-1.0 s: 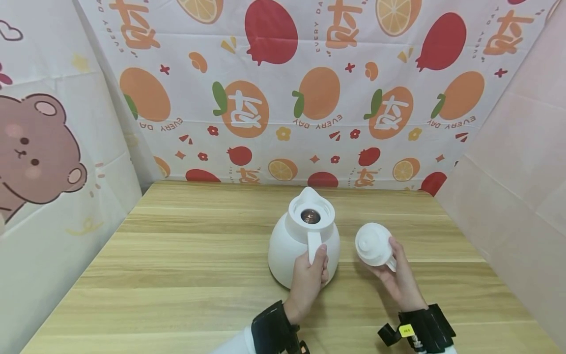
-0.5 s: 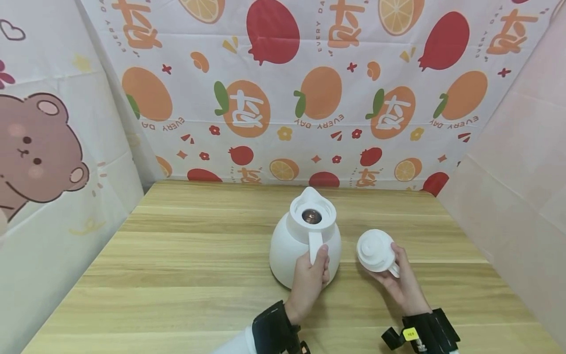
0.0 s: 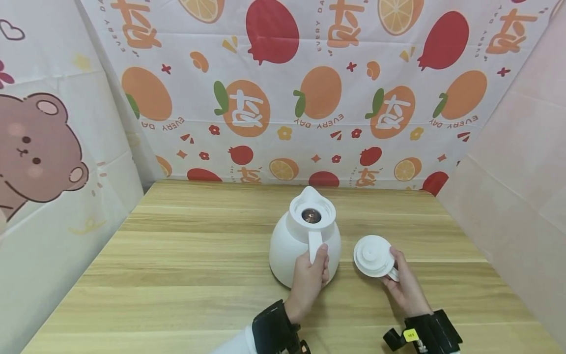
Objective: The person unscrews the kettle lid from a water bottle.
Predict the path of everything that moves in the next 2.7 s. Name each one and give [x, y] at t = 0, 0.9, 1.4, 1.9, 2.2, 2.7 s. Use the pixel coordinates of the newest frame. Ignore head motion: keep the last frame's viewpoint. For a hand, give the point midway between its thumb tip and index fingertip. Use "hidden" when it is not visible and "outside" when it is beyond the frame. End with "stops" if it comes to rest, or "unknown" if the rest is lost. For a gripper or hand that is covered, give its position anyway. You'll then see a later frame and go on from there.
right hand: [373, 247] [373, 252] [376, 254] [372, 257] [371, 263] [370, 263]

